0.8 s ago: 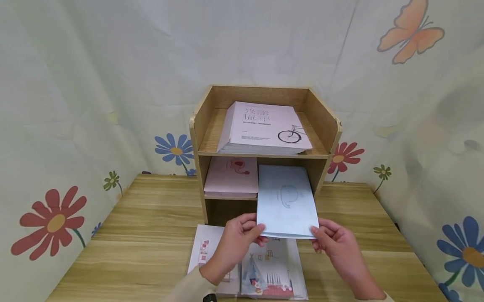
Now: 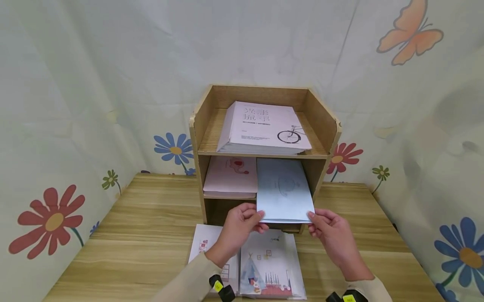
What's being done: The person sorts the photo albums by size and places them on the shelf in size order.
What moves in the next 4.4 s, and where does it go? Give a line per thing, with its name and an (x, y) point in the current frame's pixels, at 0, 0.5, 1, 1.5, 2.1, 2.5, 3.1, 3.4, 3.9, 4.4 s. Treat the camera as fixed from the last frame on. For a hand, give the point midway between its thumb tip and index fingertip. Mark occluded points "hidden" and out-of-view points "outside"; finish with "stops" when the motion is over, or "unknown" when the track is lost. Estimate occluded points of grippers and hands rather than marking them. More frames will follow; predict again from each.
light blue album stack: (284, 190) (284, 185) (284, 184) (284, 183) (283, 179) stops
left hand: (258, 209) (258, 203) (259, 204) (260, 209) (260, 201) (260, 201) (260, 200) (260, 204) (258, 217) (254, 238)
right hand: (302, 212) (301, 207) (301, 207) (303, 209) (302, 199) (303, 196) (302, 194) (302, 196) (295, 210) (286, 230)

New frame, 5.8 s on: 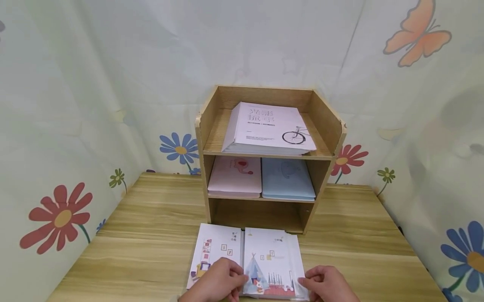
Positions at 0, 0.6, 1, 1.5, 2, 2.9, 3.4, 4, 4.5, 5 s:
white album stack with tent cover: (273, 263) (274, 262) (274, 262) (274, 263) (276, 260) (276, 260) (274, 251) (269, 239) (267, 236) (261, 233)
left hand: (244, 277) (246, 283) (248, 282) (249, 282) (253, 271) (258, 282) (255, 274) (247, 261) (242, 258) (238, 253)
right hand: (294, 276) (294, 278) (294, 278) (295, 281) (290, 277) (290, 275) (288, 272) (283, 262) (280, 257) (275, 252)

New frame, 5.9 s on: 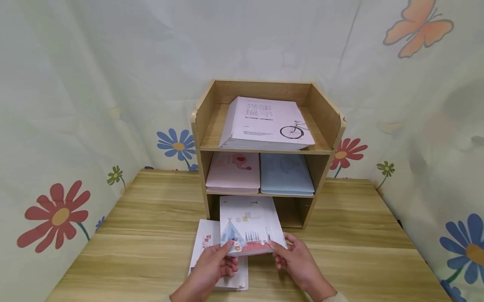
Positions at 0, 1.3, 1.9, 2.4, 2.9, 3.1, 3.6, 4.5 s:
white album stack with tent cover: (251, 224) (244, 216) (241, 212) (237, 209) stops
left hand: (232, 243) (226, 231) (223, 226) (221, 222) (220, 219) (220, 218) (220, 216) (217, 226)
right hand: (266, 238) (257, 230) (252, 228) (248, 223) (248, 219) stops

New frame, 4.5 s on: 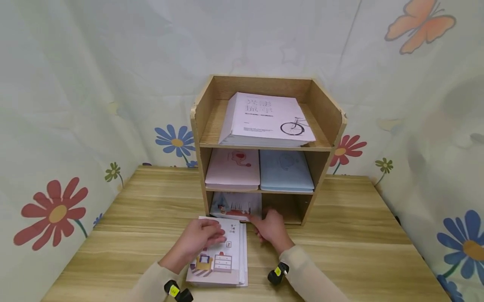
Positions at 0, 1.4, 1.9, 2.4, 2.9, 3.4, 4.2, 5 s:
left hand: (216, 223) (193, 248) (186, 262) (193, 266) (195, 272) (194, 273) (198, 270) (201, 274)
right hand: (249, 214) (250, 252) (249, 262) (242, 263) (241, 263) (241, 265) (239, 262) (233, 264)

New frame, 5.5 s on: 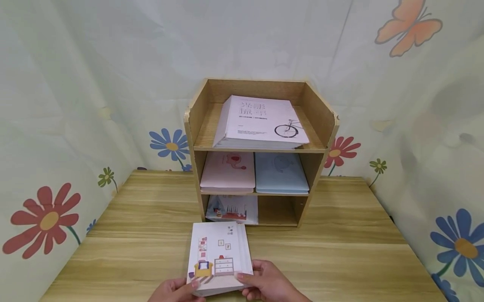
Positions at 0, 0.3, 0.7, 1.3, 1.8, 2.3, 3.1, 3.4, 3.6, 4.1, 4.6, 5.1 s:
white album stack with armchair cover: (219, 256) (220, 258) (224, 259) (235, 252) (245, 250) (254, 247) (262, 240) (265, 237) (266, 235) (269, 229) (271, 226) (274, 225)
left hand: (199, 281) (199, 285) (202, 286) (212, 278) (222, 274) (231, 273) (239, 264) (242, 259) (243, 256) (248, 250) (250, 244) (254, 242)
right hand: (232, 269) (233, 270) (238, 271) (248, 269) (257, 268) (264, 270) (274, 262) (276, 258) (278, 255) (282, 247) (283, 244) (285, 243)

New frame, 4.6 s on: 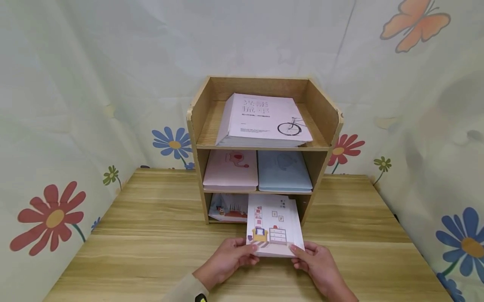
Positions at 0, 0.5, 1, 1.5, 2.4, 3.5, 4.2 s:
white album stack with armchair cover: (274, 224) (277, 223) (278, 222) (278, 218) (277, 213) (277, 211) (276, 207)
left hand: (253, 242) (257, 240) (259, 239) (259, 236) (260, 226) (260, 225) (259, 219)
right hand: (286, 242) (288, 241) (290, 239) (290, 236) (289, 231) (289, 228) (290, 223)

